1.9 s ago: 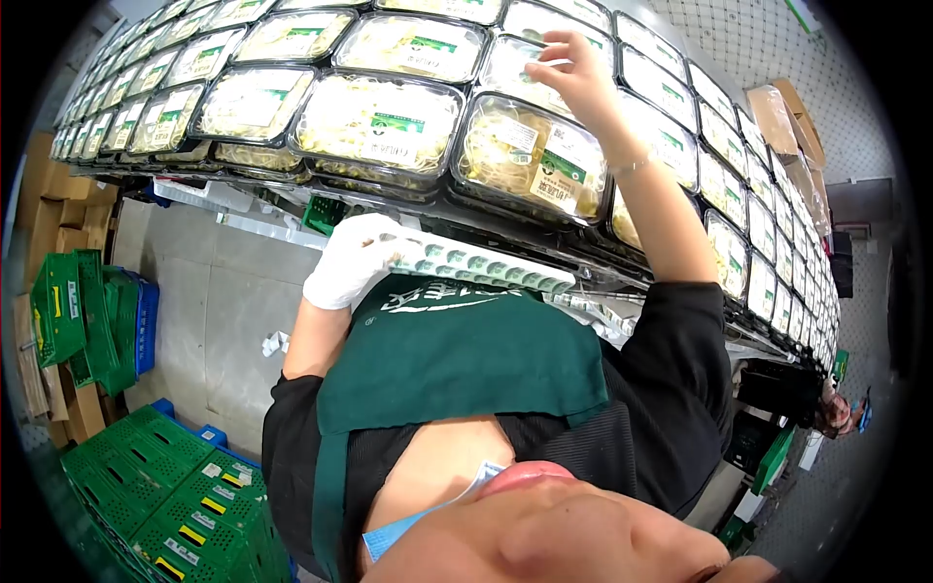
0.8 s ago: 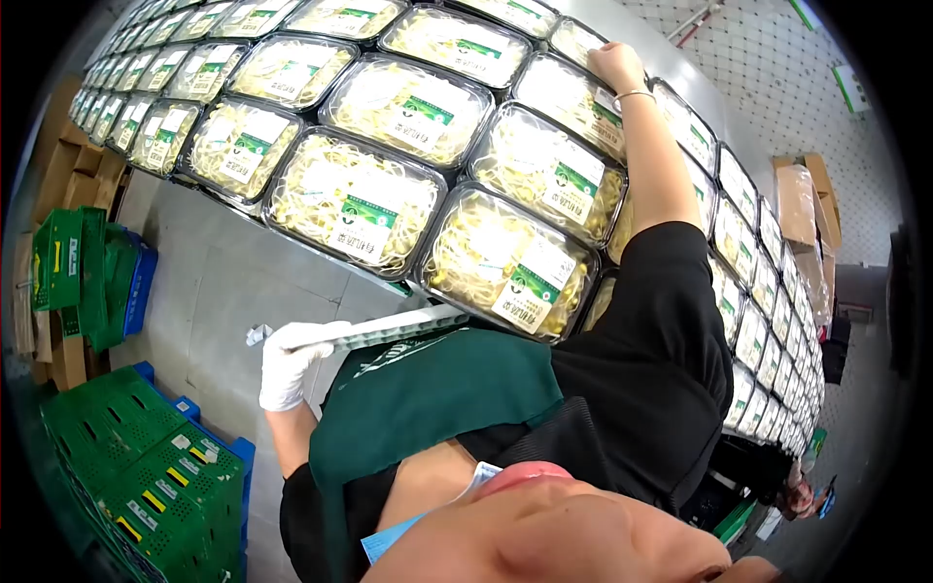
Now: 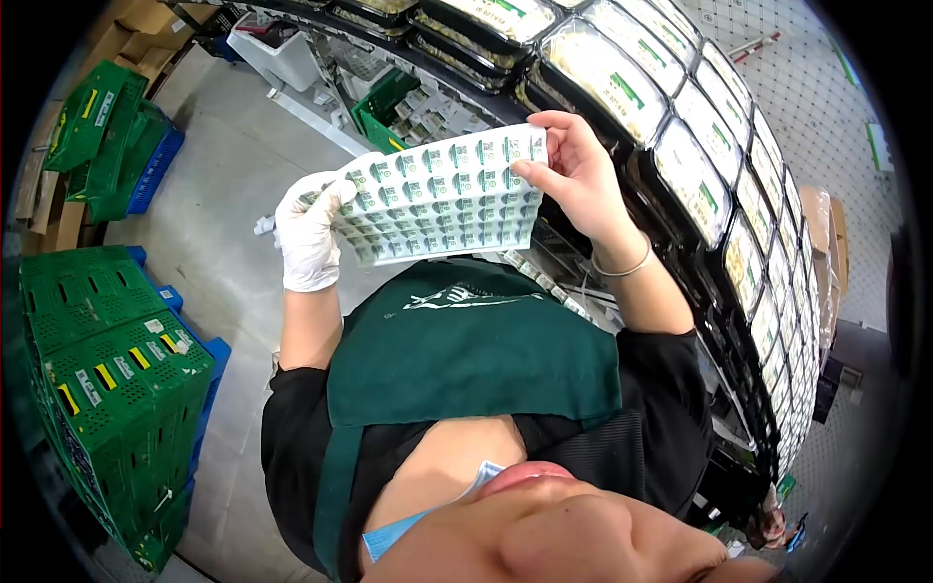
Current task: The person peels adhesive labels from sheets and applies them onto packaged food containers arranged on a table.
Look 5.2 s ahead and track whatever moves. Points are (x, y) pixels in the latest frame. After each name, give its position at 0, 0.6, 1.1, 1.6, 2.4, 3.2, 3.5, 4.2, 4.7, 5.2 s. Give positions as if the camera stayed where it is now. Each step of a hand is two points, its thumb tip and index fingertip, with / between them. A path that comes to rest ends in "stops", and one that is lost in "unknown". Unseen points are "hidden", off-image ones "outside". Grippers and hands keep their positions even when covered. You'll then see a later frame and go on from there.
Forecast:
white sheet of green stickers: (440, 195) (470, 282) (565, 234) (545, 202) (519, 175) (548, 237) (650, 277) (641, 383) (656, 345) (639, 307)
left hand: (346, 188)/(340, 173) (377, 239)/(378, 230) (489, 184)/(491, 177) (483, 155)/(483, 148) (452, 152)/(453, 148) (477, 236)/(470, 226) (606, 254)/(603, 241) (612, 359)/(612, 351) (631, 318)/(630, 311) (603, 293)/(600, 284)
right hand: (518, 164)/(526, 124) (559, 255)/(572, 261) (645, 221)/(634, 206) (698, 180)/(744, 157) (720, 90)/(730, 81) (740, 76)/(748, 83) (716, 241)/(711, 207) (729, 342)/(743, 333) (757, 236)/(788, 221) (767, 187)/(788, 178)

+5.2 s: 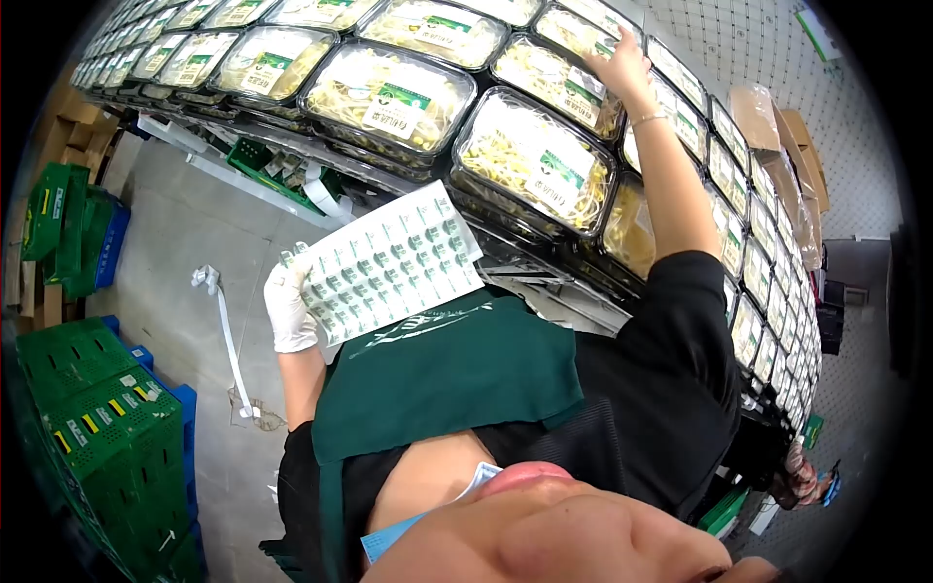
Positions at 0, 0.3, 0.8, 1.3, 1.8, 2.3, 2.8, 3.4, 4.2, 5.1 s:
white sheet of green stickers: (386, 265) (383, 254) (387, 289) (471, 411) (538, 464) (526, 444) (522, 388) (575, 372) (590, 348) (507, 329)
left hand: (304, 261)/(308, 253) (296, 262)/(298, 254) (301, 312)/(299, 306) (453, 375)/(451, 352) (509, 471)/(524, 445) (493, 451)/(504, 432) (470, 407)/(466, 389) (515, 365)/(512, 353) (517, 316)/(515, 312) (449, 352)/(440, 345)
right hand: (588, 54)/(622, 32) (580, 35)/(603, 18) (610, 16)/(634, 20) (454, 373)/(448, 372) (665, 256)/(677, 237) (680, 191)/(683, 182) (685, 158)/(697, 149) (634, 334)/(631, 319) (638, 316)/(626, 313) (670, 61)/(675, 55)

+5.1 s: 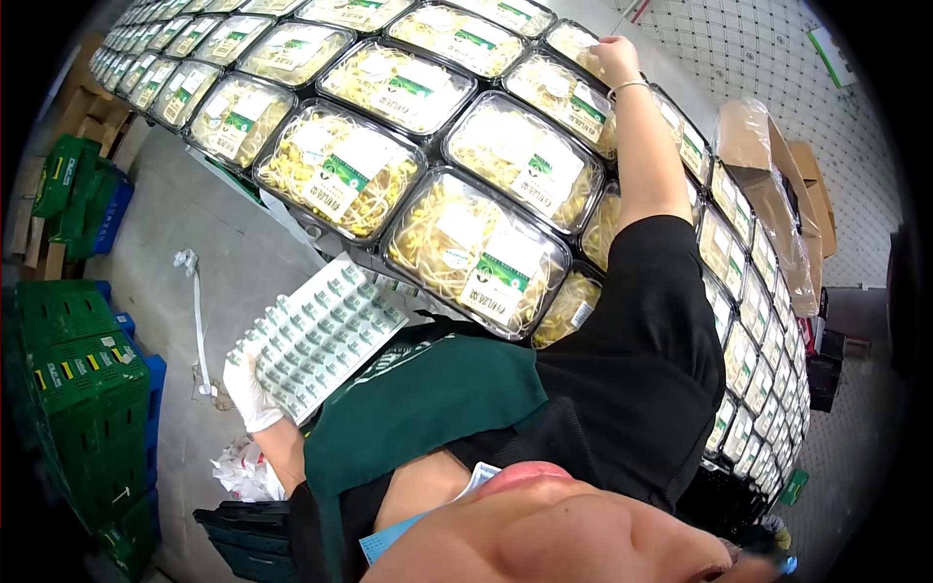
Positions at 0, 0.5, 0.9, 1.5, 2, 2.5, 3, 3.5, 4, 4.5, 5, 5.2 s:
white sheet of green stickers: (321, 338) (312, 333) (320, 344) (382, 372) (397, 494) (442, 499) (486, 427) (451, 431) (462, 440) (538, 444) (569, 454) (575, 475)
left hand: (252, 346)/(249, 339) (240, 346)/(246, 331) (249, 350)/(254, 336) (305, 369)/(303, 359) (354, 472)/(356, 464) (391, 468)/(393, 457) (420, 418)/(425, 405) (388, 422)/(391, 408) (409, 421)/(412, 409) (504, 423)/(505, 415) (554, 446)/(553, 435) (575, 452)/(578, 433)
right hand: (585, 45)/(597, 39) (671, 118)/(681, 106) (699, 160)/(713, 150) (664, 179)/(678, 165) (397, 475)/(381, 465) (436, 482)/(419, 480) (635, 239)/(668, 195) (600, 347)/(625, 306) (680, 382)/(692, 369) (712, 338)/(717, 329) (688, 359)/(694, 323) (581, 453)/(586, 452)

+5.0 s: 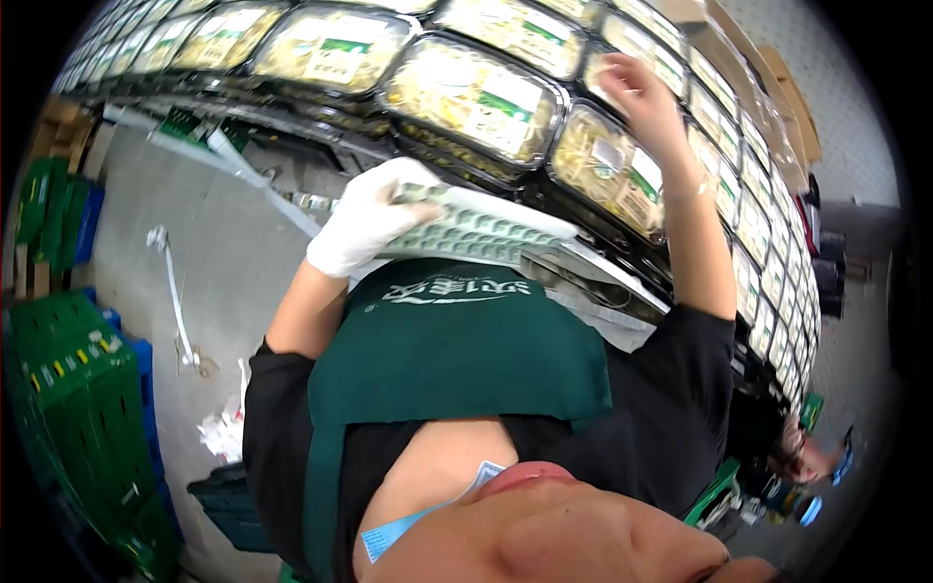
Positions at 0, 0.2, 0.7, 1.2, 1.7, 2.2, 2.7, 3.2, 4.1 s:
white sheet of green stickers: (466, 226) (471, 240) (511, 226) (497, 208) (470, 253) (484, 428) (530, 423) (595, 371) (589, 306)
left hand: (438, 211)/(434, 196) (462, 203)/(461, 178) (460, 217)/(461, 204) (452, 223)/(446, 206) (394, 264)/(389, 257) (420, 438)/(410, 432) (469, 424)/(467, 421) (531, 349)/(536, 339) (543, 287)/(541, 274)
right hand: (595, 81)/(597, 61) (461, 189)/(456, 170) (651, 39)/(655, 29) (641, 12)/(647, 15) (660, 38)/(646, 15) (540, 381)/(537, 360) (589, 409)/(603, 389) (631, 355)/(634, 346) (725, 191)/(748, 168)

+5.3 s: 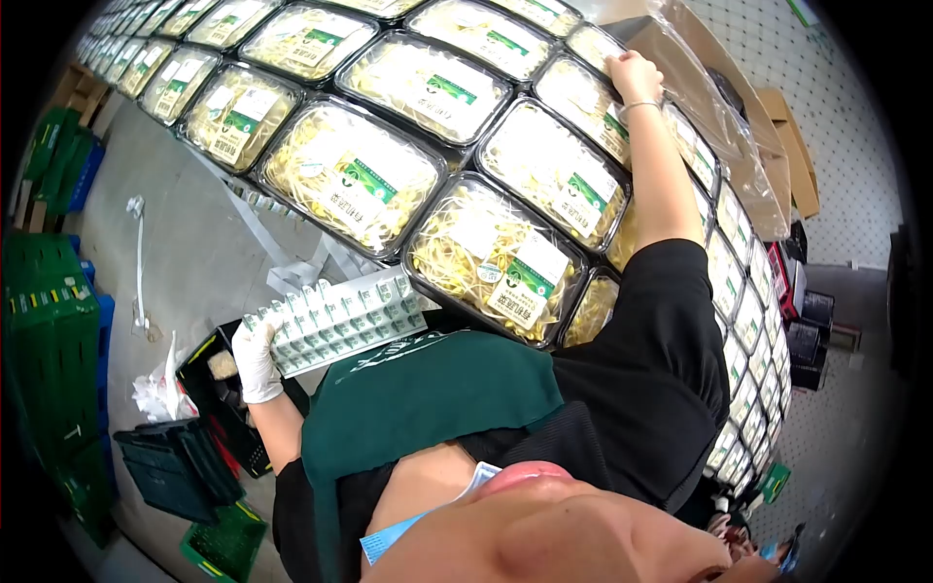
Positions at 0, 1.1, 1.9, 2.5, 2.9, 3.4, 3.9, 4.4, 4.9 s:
white sheet of green stickers: (343, 321) (398, 516) (416, 438) (463, 409) (470, 407) (532, 456) (544, 534) (542, 530) (540, 499)
left hand: (273, 321)/(274, 312) (350, 491)/(353, 481) (359, 435)/(361, 420) (404, 412)/(401, 401) (411, 414)/(408, 405) (476, 473)/(474, 460) (532, 529)/(531, 513) (517, 539)/(525, 522) (507, 507)/(505, 499)
right hand: (605, 56)/(626, 61) (391, 518)/(378, 519) (673, 293)/(713, 266) (686, 188)/(699, 176) (697, 154)/(701, 151) (699, 141)/(702, 135) (543, 533)/(550, 536) (668, 403)/(694, 383) (695, 321)/(701, 313)

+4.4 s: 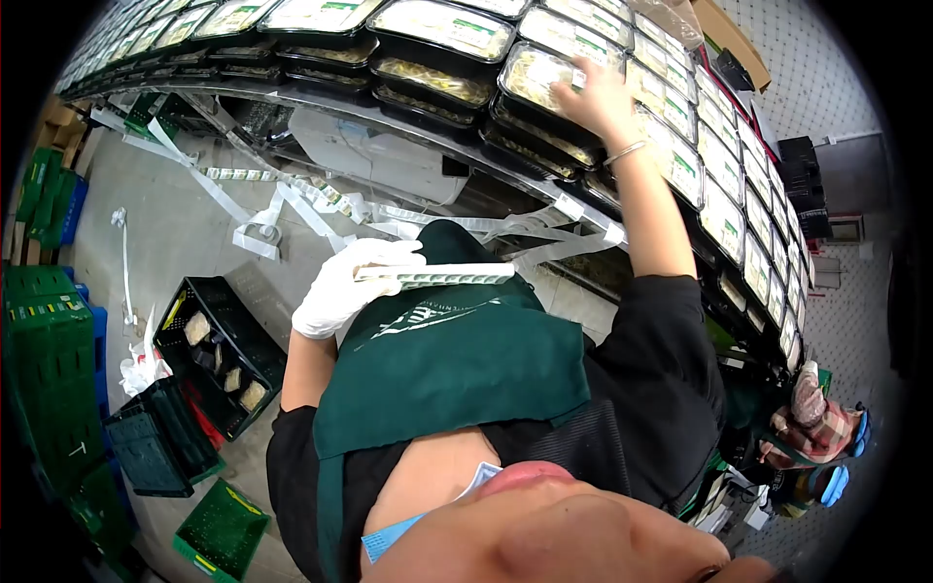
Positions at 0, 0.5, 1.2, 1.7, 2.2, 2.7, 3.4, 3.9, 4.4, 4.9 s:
white sheet of green stickers: (437, 274) (433, 240) (567, 150) (559, 177) (548, 163) (490, 176) (461, 188) (445, 204) (458, 191) (468, 205)
left hand: (393, 286)/(402, 254) (376, 242)/(371, 230) (484, 158)/(477, 149) (465, 175)/(454, 169) (463, 157)/(457, 156) (418, 179)/(416, 179) (395, 199)/(391, 200) (391, 225)/(385, 218) (400, 198)/(397, 199) (403, 211)/(401, 212)
right hand: (560, 85)/(581, 61) (560, 33)/(574, 37) (620, 124)/(618, 92) (622, 141)/(629, 160) (589, 132)/(577, 121) (574, 10)/(582, 13) (588, 12)/(616, 11) outside (655, 31)/(654, 15) (664, 59)/(658, 37)

